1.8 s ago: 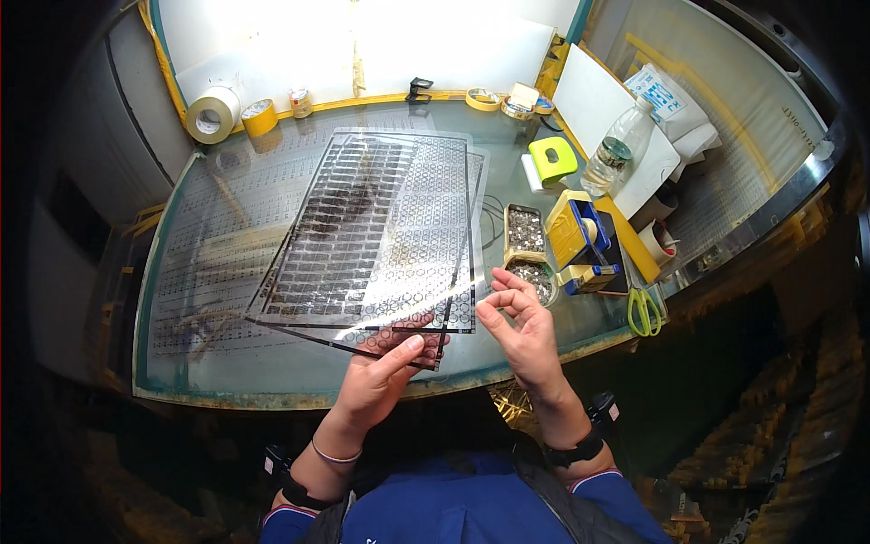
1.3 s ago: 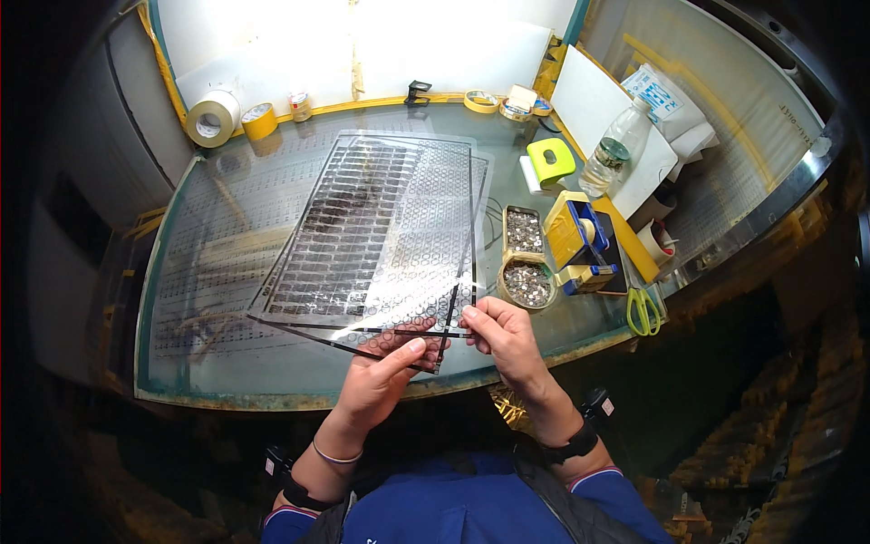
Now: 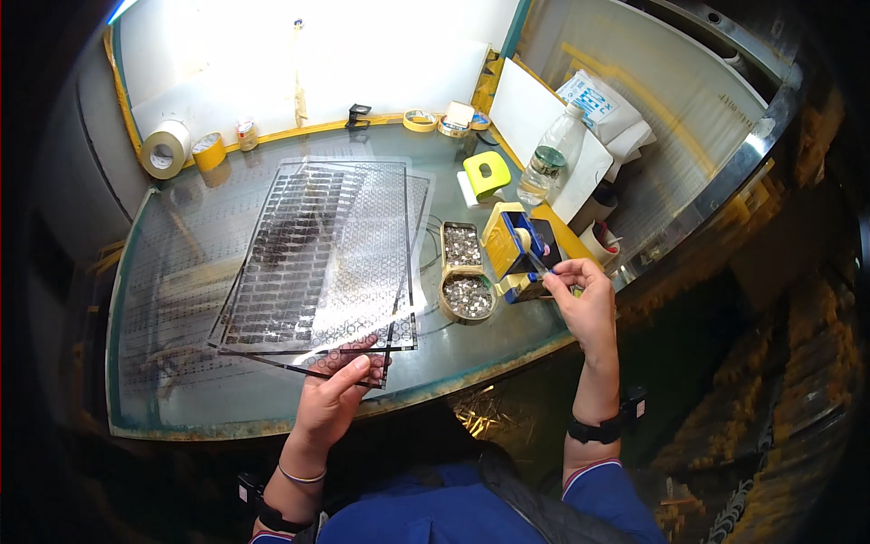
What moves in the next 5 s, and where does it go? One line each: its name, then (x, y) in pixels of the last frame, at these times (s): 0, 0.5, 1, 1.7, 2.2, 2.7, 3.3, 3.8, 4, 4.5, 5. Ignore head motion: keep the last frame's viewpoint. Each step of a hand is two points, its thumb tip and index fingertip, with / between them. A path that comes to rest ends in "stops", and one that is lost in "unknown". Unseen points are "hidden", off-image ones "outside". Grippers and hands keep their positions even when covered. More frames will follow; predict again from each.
black-patterned film sheets: (325, 260) (316, 260) (302, 265) (296, 260) (263, 254) (247, 343) (73, 348) (92, 366) hidden hidden hidden
joined tins of metal pins: (465, 271) (465, 271) (465, 271) (465, 271) (465, 271) (465, 271) (465, 271) (465, 271) (465, 271) (465, 271) (444, 258)
left hand: (361, 360)/(371, 340) (361, 349)/(374, 333) (358, 348)/(371, 333) (364, 347)/(379, 333) (301, 337)/(318, 333) (198, 471)/(191, 459) (96, 474)/(90, 464) (107, 450)/(101, 456) (160, 451)/(147, 443) (95, 422)/(89, 412) (390, 388)/(366, 332)
right hand: (549, 277)/(555, 270) (418, 369)/(425, 361) (390, 380)/(395, 375) (382, 368)/(387, 384) (400, 360)/(388, 385) (434, 328)/(427, 347) (447, 338)/(444, 349) (442, 331)/(443, 338) (441, 333)/(442, 338) (454, 264)/(466, 247) (440, 267)/(441, 253)

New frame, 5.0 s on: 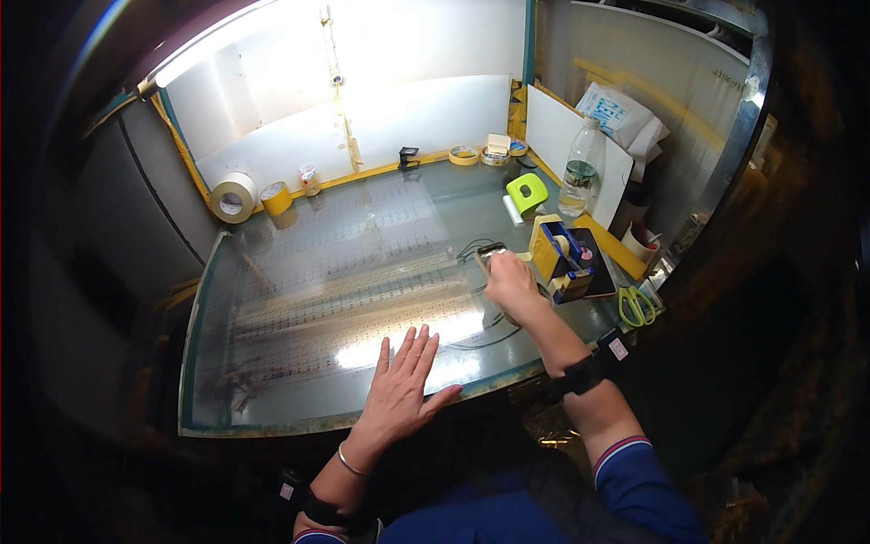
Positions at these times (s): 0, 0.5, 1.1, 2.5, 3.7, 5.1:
clear film sheets with small printed marks: (340, 286) (340, 286) (340, 286) (374, 311) (366, 328) (349, 298)
joined tins of metal pins: (499, 275) (501, 316) (511, 285) stops
left hand: (453, 387)/(431, 339) (355, 439)/(340, 421) (428, 360)/(451, 333) (482, 397)/(476, 384) (236, 422)/(235, 424) (433, 361)/(432, 350)
right hand: (495, 283)/(496, 271) (528, 331)/(518, 332) (520, 335)/(516, 329) (512, 337)/(489, 355) (523, 349)/(524, 328) (517, 310)/(518, 306)

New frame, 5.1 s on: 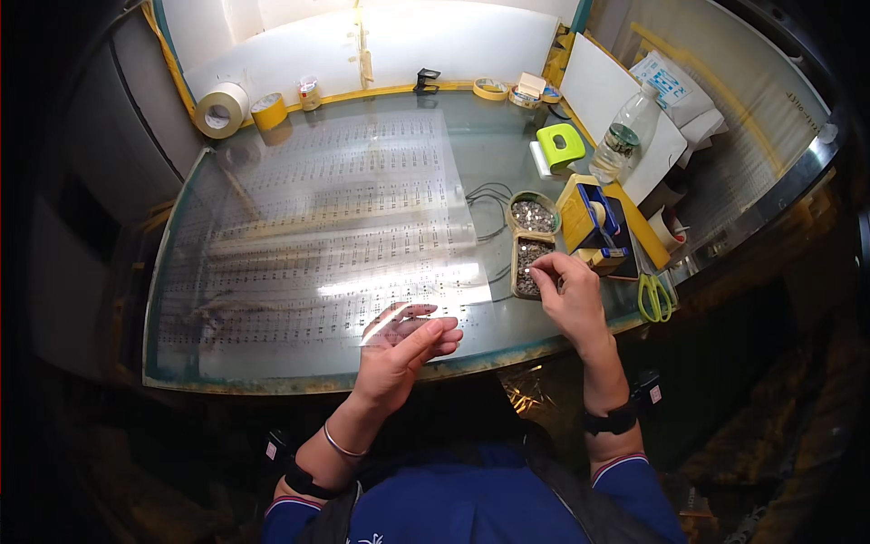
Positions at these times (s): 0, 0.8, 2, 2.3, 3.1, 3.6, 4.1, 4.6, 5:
right hand: (535, 274)/(537, 270) (486, 344)/(477, 321) (534, 275)/(538, 270) (533, 276)/(536, 270) (539, 269)/(542, 267) (463, 348)/(458, 337) (458, 342)/(450, 333) (609, 246)/(617, 248) (618, 254)/(623, 250)

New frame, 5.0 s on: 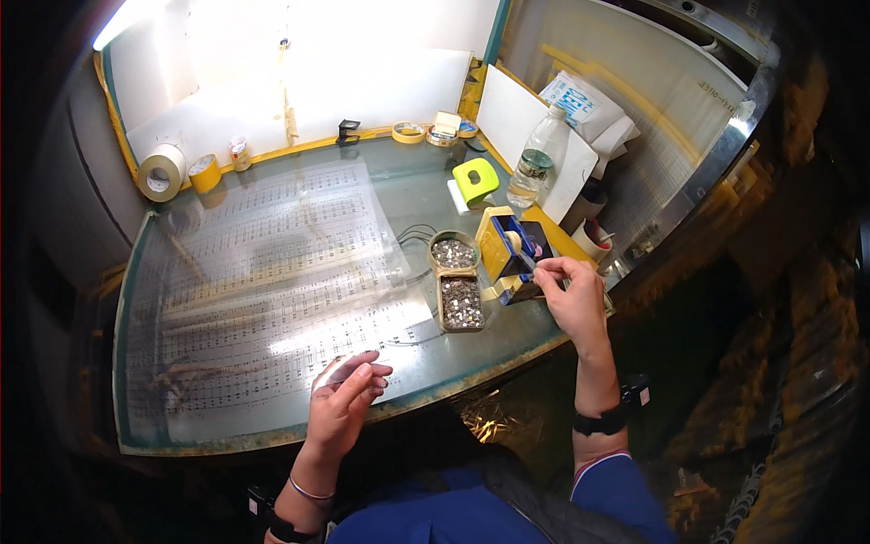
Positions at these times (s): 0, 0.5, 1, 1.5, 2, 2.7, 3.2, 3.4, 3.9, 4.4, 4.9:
right hand: (539, 274)/(543, 269) (439, 357)/(446, 349) (428, 348)/(432, 347) (420, 347)/(419, 363) (541, 260)/(538, 262) (542, 267)/(546, 264) (523, 303)/(536, 291) (526, 315)/(541, 306) (513, 288)/(535, 283) (545, 293)/(561, 290) (425, 385)/(430, 373)

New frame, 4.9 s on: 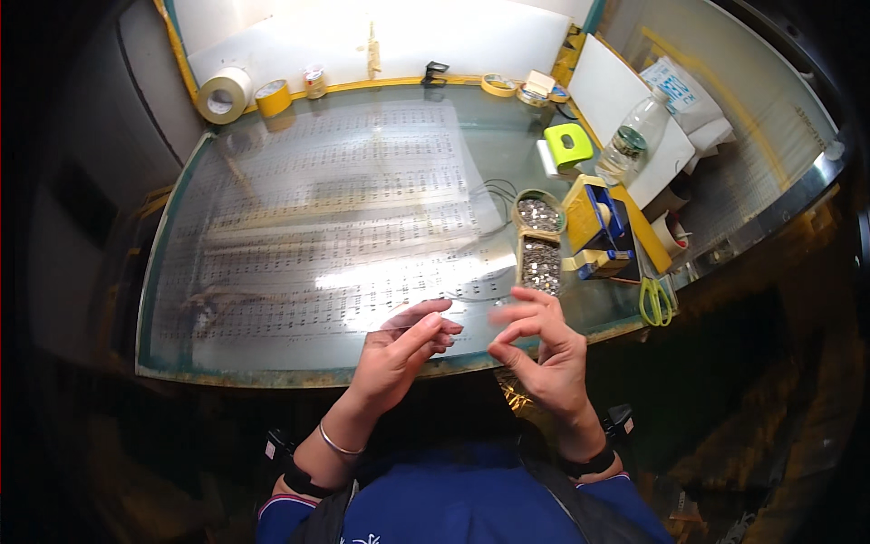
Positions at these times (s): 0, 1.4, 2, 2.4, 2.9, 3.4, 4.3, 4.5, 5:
clear film sheets with small printed marks: (337, 218) (330, 227) (336, 220) (332, 221) (342, 216) (347, 209) (338, 210) (343, 208) (356, 205)
right hand: (490, 349)/(499, 338) (462, 331)/(473, 322) (497, 325)/(486, 335) (452, 334)/(443, 356) (449, 329)/(441, 350) (628, 232)/(630, 233) (629, 257)/(631, 267) (625, 273)/(621, 285) (610, 287)/(603, 300)

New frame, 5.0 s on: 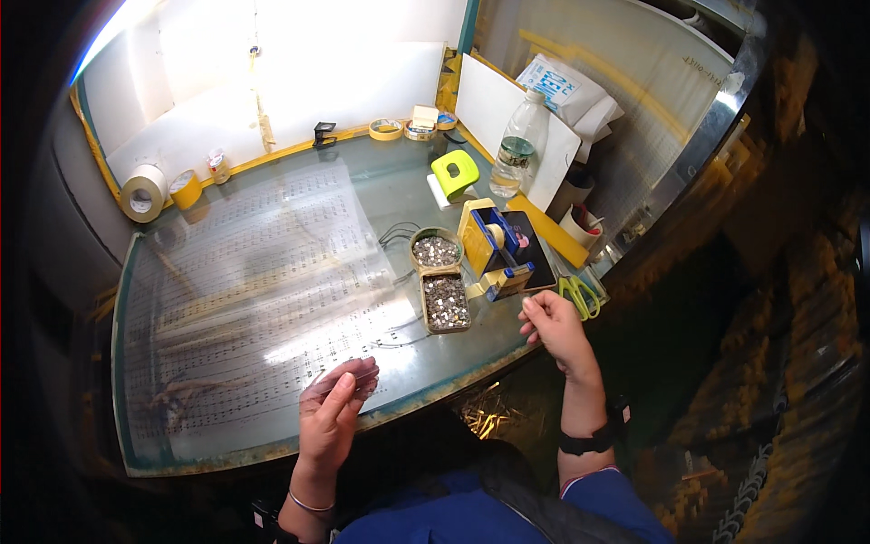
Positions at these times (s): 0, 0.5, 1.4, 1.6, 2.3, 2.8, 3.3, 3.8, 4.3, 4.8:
clear film sheets with small printed marks: (265, 288) (276, 286) (281, 281) (283, 279) (276, 286) (271, 292) (255, 307) (255, 336) (259, 265) (228, 320)
right hand: (525, 300)/(523, 313) (565, 324)/(558, 322) (567, 339)/(571, 341) (565, 342)/(572, 340) (575, 334)/(578, 340) (607, 334)/(590, 332) (416, 350)/(406, 358) (395, 255)/(378, 271) (423, 234)/(423, 212) (374, 360)/(377, 329)

